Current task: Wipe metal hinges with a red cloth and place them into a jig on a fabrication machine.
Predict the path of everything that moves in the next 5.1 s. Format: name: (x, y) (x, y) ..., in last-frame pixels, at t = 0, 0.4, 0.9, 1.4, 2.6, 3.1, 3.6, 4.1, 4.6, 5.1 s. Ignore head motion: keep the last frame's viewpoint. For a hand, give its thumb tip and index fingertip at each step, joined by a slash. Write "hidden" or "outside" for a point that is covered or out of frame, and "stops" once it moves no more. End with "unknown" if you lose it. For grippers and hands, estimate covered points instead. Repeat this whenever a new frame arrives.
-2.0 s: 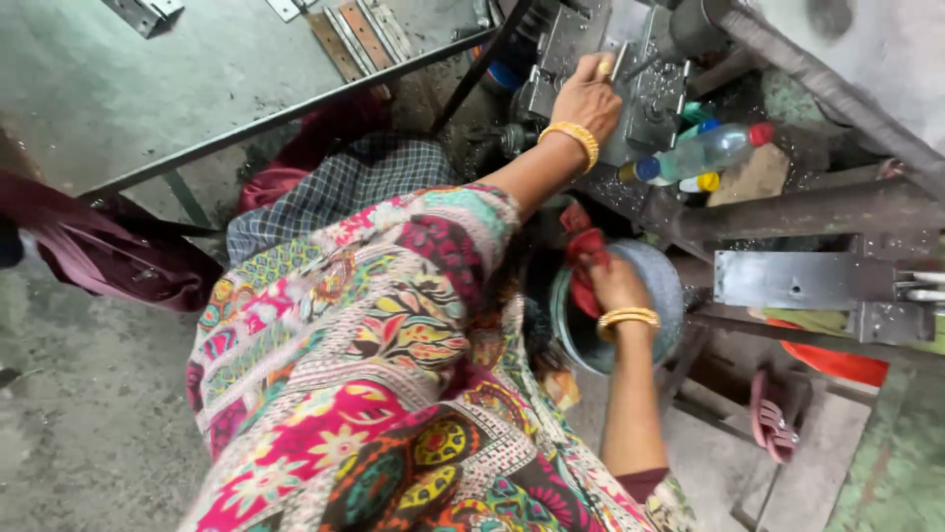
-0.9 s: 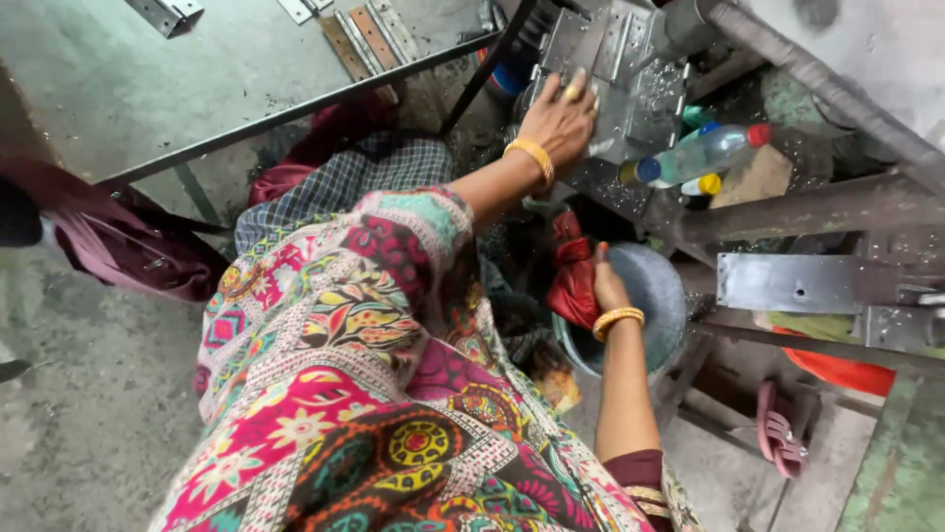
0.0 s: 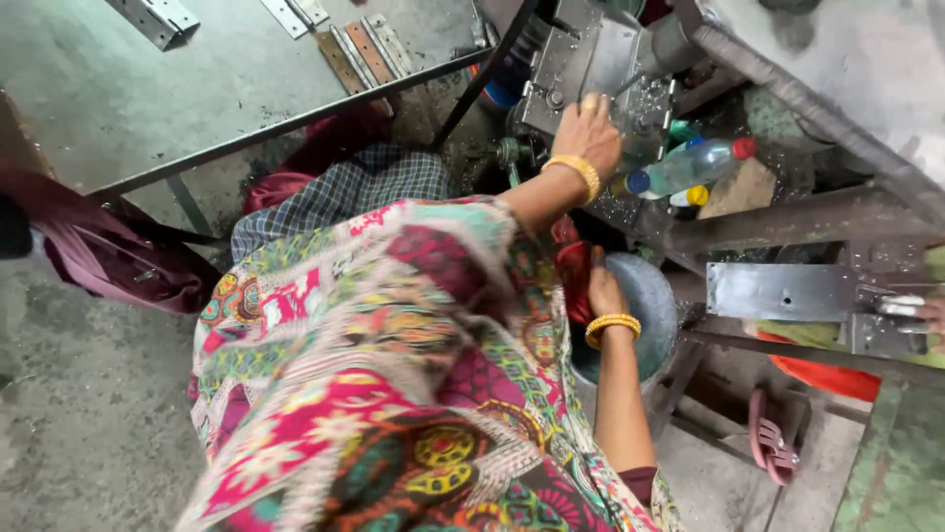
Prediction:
red cloth-wrapped lever: (573, 275) (566, 275) (550, 274) (557, 279) (542, 290) (571, 310) (571, 310) (599, 292) (582, 285) (571, 304)
steel hinge: (608, 100) (584, 95) (592, 90) (604, 76) hidden hidden hidden hidden hidden hidden
rust-tinted steel hinge: (353, 59) (353, 59) (353, 59) (353, 59) (326, 68) (521, 196) (602, 145) (616, 127) (613, 114) (615, 116)
left hand: (598, 144)/(589, 145) (582, 142)/(567, 130) (586, 136)/(571, 133) (584, 125)/(569, 128) (324, 43)/(311, 39) (505, 189)/(494, 169) (582, 144)/(574, 128) (608, 180)/(593, 165) (599, 164)/(582, 166) (605, 148)/(590, 143)
right hand: (598, 246)/(592, 275) (583, 262)/(585, 273) (569, 275)/(576, 291) (568, 272)/(571, 286) (561, 260)/(583, 263) (530, 197)/(528, 197) (589, 249)/(604, 242) (590, 286)/(613, 291) (589, 280)/(595, 292) (588, 285)/(593, 301)

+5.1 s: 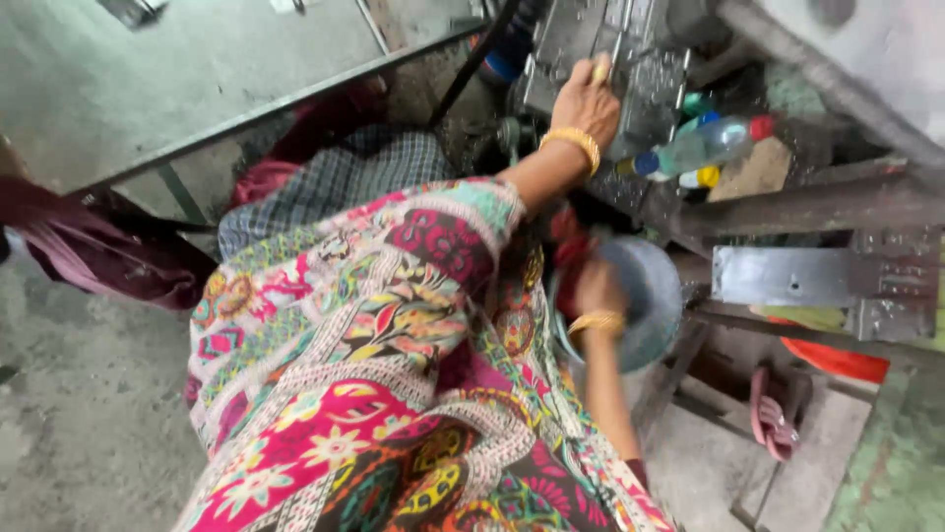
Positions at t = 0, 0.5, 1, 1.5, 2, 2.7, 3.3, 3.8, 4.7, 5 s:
red cloth-wrapped lever: (571, 266) (558, 255) (571, 259) (577, 250) (593, 248) (560, 254) (563, 260) (563, 260) (576, 263) (578, 278)
rust-tinted steel hinge: (614, 53) (622, 35) (622, 30) (610, 54) (598, 80) (614, 57) (611, 59) (620, 61) (635, 32) hidden
left hand: (610, 99)/(594, 94) (609, 90)/(593, 87) (612, 72)/(601, 62) (643, 135)/(650, 119) (594, 134)/(579, 125) (600, 103)/(586, 96) (590, 114)/(569, 115) (593, 111)/(576, 106) (610, 90)/(596, 80) (459, 42)/(468, 17)
right hand: (591, 247)/(596, 264) (586, 265)/(587, 264) (579, 260)/(586, 268) (597, 236)/(607, 257) (604, 220)/(618, 253) (580, 262)/(582, 269) (590, 251)/(588, 269) (573, 264)/(581, 267) (578, 263)/(585, 272) (607, 270)/(613, 275)

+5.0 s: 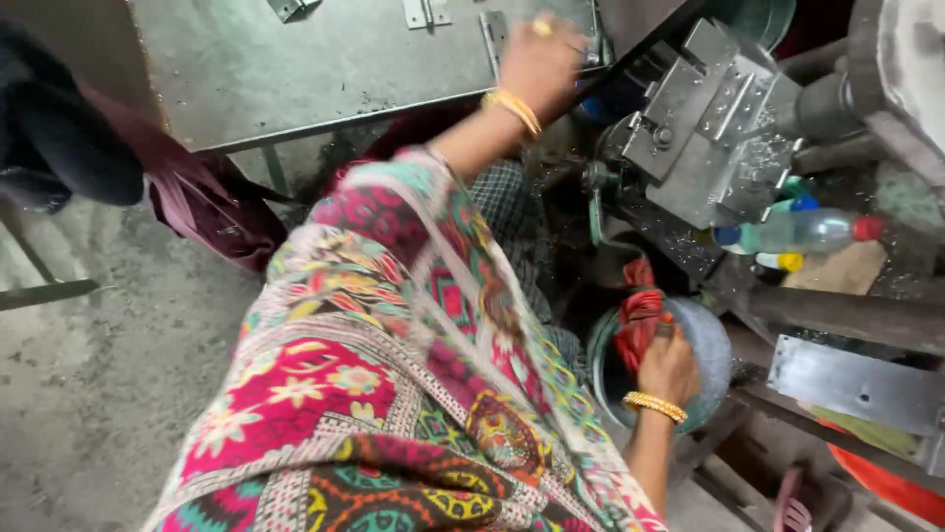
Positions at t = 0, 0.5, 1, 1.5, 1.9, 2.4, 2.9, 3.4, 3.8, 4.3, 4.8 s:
red cloth-wrapped lever: (638, 322) (693, 344) (693, 344) (693, 344) (674, 327) (649, 334) (629, 326) (633, 324) (635, 324) (648, 311) (669, 313)
steel hinge: (495, 41) (508, 60) (678, 218) (713, 163) (723, 129) (720, 139) (710, 148) (724, 135) (729, 125) (732, 99) hidden
left hand: (571, 74)/(585, 53) (490, 40)/(495, 39) (662, 225)/(670, 214) (676, 185)/(684, 164) (692, 194)/(671, 183) (685, 201)/(662, 189) (686, 193)/(665, 185) (698, 169)/(683, 159) (695, 151)/(697, 128) (698, 138)/(696, 123) (751, 201)/(754, 184)
right hand: (663, 322)/(666, 328) (651, 247)/(653, 237) (637, 251)/(666, 226) (690, 259)/(706, 259) (641, 320)/(661, 328) (626, 320)/(638, 329) (618, 318)/(631, 325) (616, 317)/(634, 319) (615, 312)/(635, 313) (626, 314)/(644, 312) (650, 295)/(670, 304)

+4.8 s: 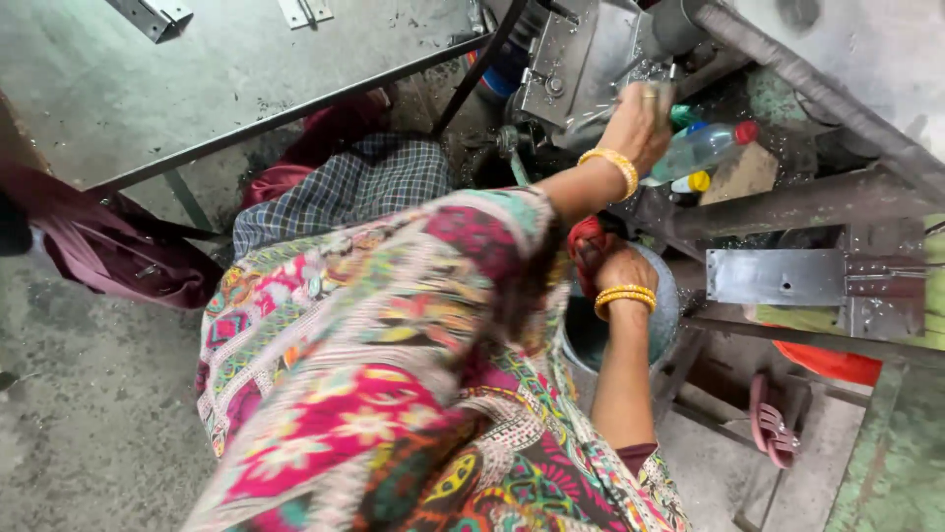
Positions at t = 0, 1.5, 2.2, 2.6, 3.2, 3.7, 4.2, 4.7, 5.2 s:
red cloth-wrapped lever: (588, 248) (562, 260) (571, 237) (554, 256) (554, 238) (570, 245) (580, 249) (581, 254) (565, 263)
steel hinge: hidden (609, 47) (608, 38) (557, 42) hidden hidden hidden hidden hidden
steel hinge: hidden hidden hidden hidden hidden outside (595, 105) (608, 77) (602, 84)
dark steel hinge: hidden hidden hidden hidden hidden (348, 10) (338, 51) stops
left hand: (651, 131)/(651, 115) (593, 96)/(573, 101) (596, 96)/(582, 89) (547, 58)/(554, 32) outside outside (588, 168)/(595, 145) (596, 129)/(580, 128) (589, 126)/(579, 122)
right hand: (584, 242)/(606, 246) (566, 269)/(580, 266) (581, 249)/(590, 251) (563, 259)/(572, 257) (568, 259)/(581, 267) (567, 250)/(587, 256) (576, 265)/(584, 250) (571, 264)/(583, 263) (559, 266)/(574, 272)

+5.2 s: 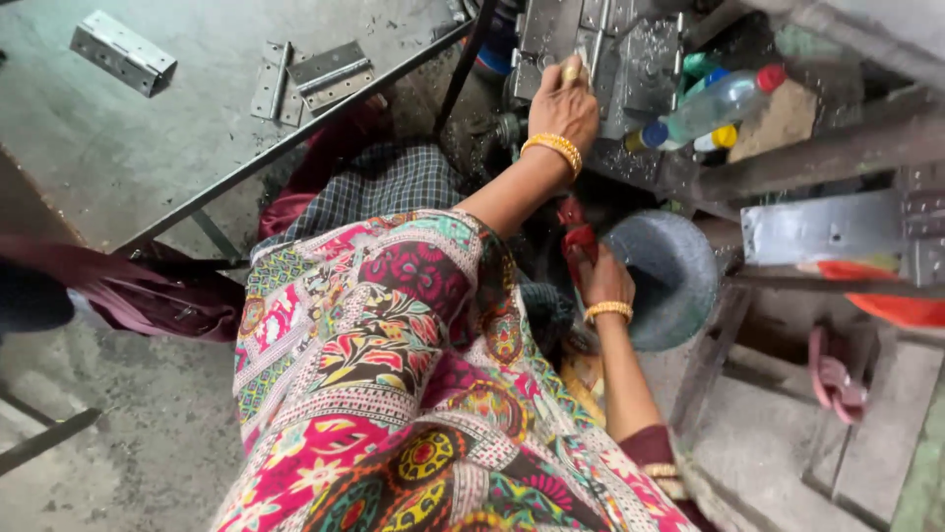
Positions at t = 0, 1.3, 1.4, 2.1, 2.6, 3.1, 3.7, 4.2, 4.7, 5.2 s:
red cloth-wrapped lever: (579, 248) (574, 250) (583, 243) (588, 225) (580, 238) (560, 244) (565, 241) (583, 236) (576, 250) (546, 227)
steel hinge: (594, 53) (595, 28) (589, 30) (575, 77) (584, 59) (570, 52) (573, 34) (582, 25) (512, 54) hidden
pale steel hinge: (278, 81) (278, 81) (278, 81) (278, 81) (278, 81) (278, 81) (278, 81) (278, 81) (278, 81) (291, 47)
left hand: (586, 100)/(575, 97) (576, 73)/(568, 65) (582, 72)/(571, 60) (557, 107)/(553, 89) (590, 92)/(581, 88) (569, 108)/(552, 104) (575, 79)/(555, 84) (575, 77)/(563, 70) (498, 58)/(503, 41) (306, 56)/(317, 37)
right hand: (577, 248)/(594, 251) (576, 251)/(591, 249) (586, 239)/(593, 242) (587, 220)/(608, 225) (585, 241)/(589, 228) (562, 249)/(586, 237) (566, 241)/(572, 240) (583, 236)/(593, 246) (579, 247)/(592, 250) (548, 217)/(580, 193)

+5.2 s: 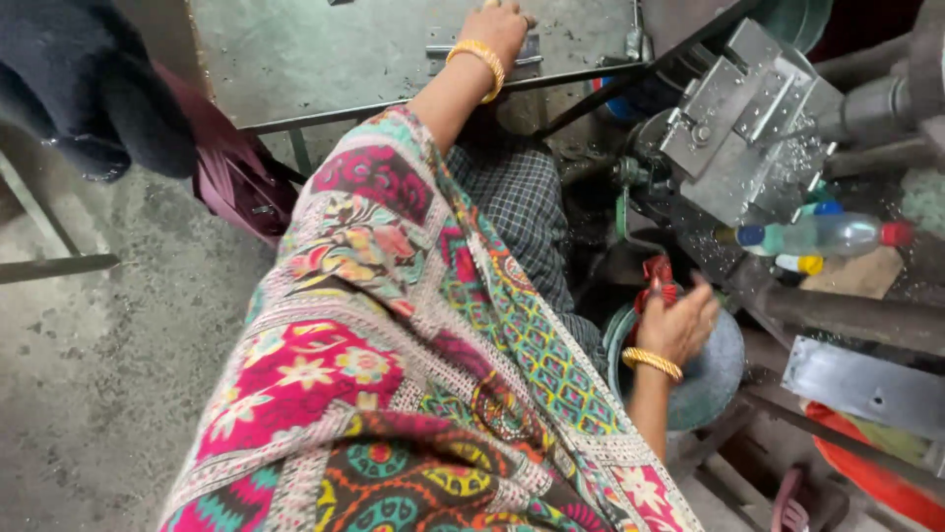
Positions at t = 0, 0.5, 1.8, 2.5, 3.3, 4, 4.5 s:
red cloth-wrapped lever: (659, 293) (701, 355) (687, 324) (653, 325) (653, 320) (674, 323) (693, 320)
pale steel hinge: (509, 24) (724, 221) (779, 148) (772, 159) (777, 134) (790, 104) (785, 128)
left hand: (511, 36)/(528, 24) (706, 209)/(714, 195) (732, 210)/(709, 197) (733, 208)/(709, 201) (743, 173)/(735, 152) (764, 161)/(761, 139) (741, 158)/(741, 143)
right hand: (655, 282)/(697, 275) (710, 231)/(723, 216) (673, 322)/(680, 327) (650, 324)/(667, 325) (649, 338)/(665, 327) (668, 321)/(675, 332) (686, 315)/(696, 328)

